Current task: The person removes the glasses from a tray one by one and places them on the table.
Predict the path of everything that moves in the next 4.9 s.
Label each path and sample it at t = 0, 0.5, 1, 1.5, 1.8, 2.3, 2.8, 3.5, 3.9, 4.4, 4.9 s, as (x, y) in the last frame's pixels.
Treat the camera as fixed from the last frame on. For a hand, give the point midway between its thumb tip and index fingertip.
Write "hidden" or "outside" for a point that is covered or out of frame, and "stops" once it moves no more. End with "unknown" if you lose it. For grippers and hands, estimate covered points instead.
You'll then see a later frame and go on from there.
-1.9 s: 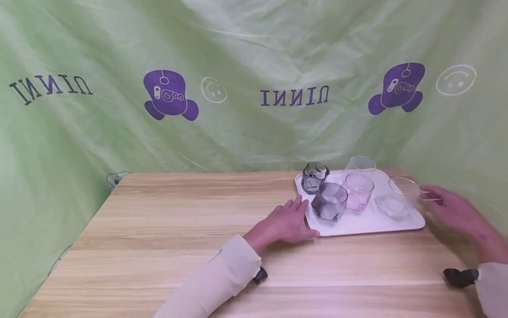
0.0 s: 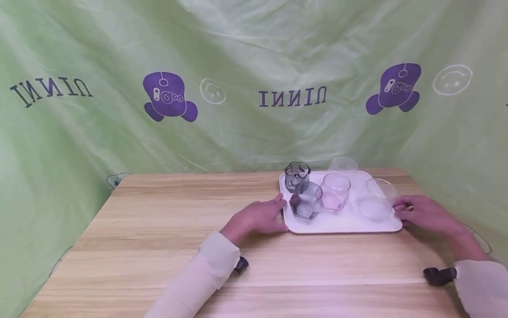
white rectangular tray: (338, 202) (324, 202) (315, 203) stops
smoky gray faceted glass: (306, 201) (292, 202) (282, 201) (279, 202) (280, 202) (280, 202) (280, 201) (280, 200) (280, 200) (277, 200) (251, 196)
small dark twisted glass: (297, 177) (284, 177) (276, 177) stops
pink faceted glass: (335, 193) (320, 193) (310, 193) stops
large clear glass: (376, 199) (361, 199) (350, 199) stops
clear faceted glass: (341, 171) (329, 172) (320, 174) stops
left hand: (288, 215) (274, 214) (264, 214) (262, 215) (264, 209) (274, 201) (281, 196) (285, 196) (284, 195) (281, 195) (255, 192)
right hand: (395, 213) (380, 214) (370, 214) (365, 215) (362, 214) (357, 211) stops

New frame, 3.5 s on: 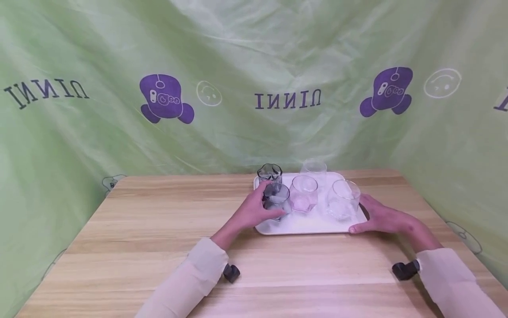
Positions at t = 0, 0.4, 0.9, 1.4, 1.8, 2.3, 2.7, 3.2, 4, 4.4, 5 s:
smoky gray faceted glass: (276, 201) (276, 201) (273, 201) (247, 197) (215, 189) (185, 183) (169, 184) (151, 184) stops
left hand: (280, 197) (280, 196) (277, 196) (251, 193) (217, 183) (184, 177) (166, 178) (147, 177) unknown

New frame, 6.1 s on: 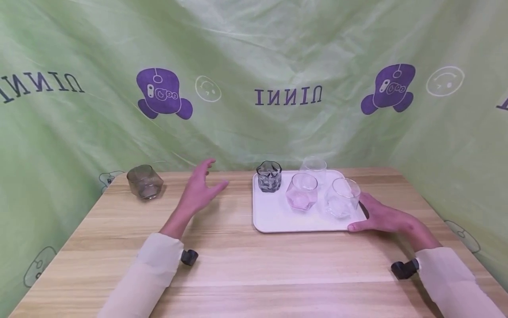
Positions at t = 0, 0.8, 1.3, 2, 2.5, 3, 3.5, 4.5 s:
small dark twisted glass: (269, 176) (269, 176) (269, 175) (271, 175) (271, 175) (270, 176) (266, 173) (204, 179)
left hand: (221, 171) (263, 174) (269, 172) (271, 170) (271, 170) (271, 170) (267, 167) (205, 173)

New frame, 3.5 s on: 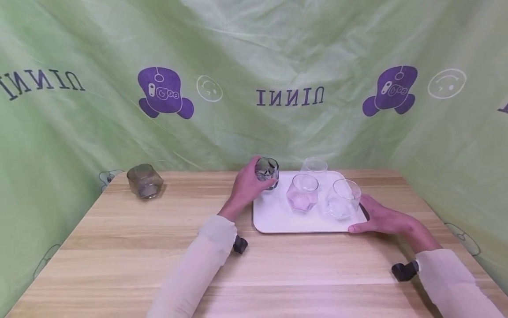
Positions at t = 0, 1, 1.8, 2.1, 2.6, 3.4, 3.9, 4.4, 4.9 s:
small dark twisted glass: (267, 173) (204, 179) (185, 181) stops
left hand: (268, 168) (205, 173) (183, 174) (181, 174) (179, 175) (179, 173) (191, 167) (227, 174) (263, 182)

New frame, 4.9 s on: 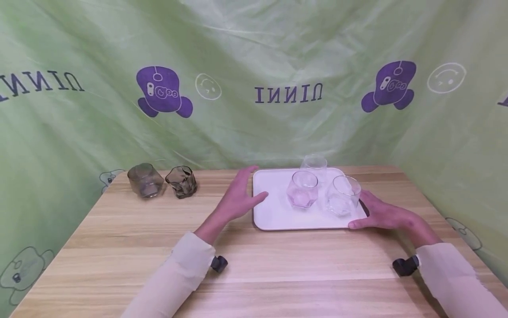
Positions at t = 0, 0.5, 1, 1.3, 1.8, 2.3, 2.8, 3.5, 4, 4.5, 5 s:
pink faceted glass: (302, 189) (302, 189) (302, 189) (303, 189) (304, 188) (305, 188) (305, 188) (302, 186) (286, 183) (261, 180) (239, 178)
left hand: (263, 180) (283, 183) (300, 184) (303, 182) (305, 184) (305, 185) (306, 185) (302, 182) (288, 179) (262, 176) (241, 173)

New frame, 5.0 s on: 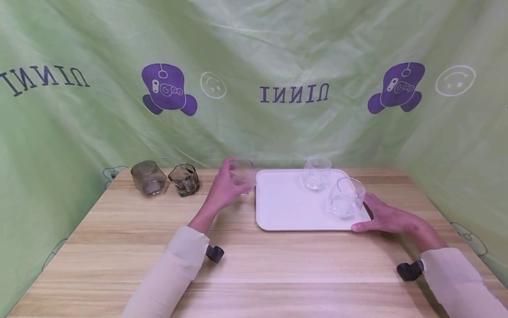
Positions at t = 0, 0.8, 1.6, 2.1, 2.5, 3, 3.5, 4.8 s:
pink faceted glass: (242, 178) (224, 176) stops
left hand: (244, 172) (226, 169) (224, 169) (224, 169) (224, 166) (245, 163) (293, 179) (350, 195)

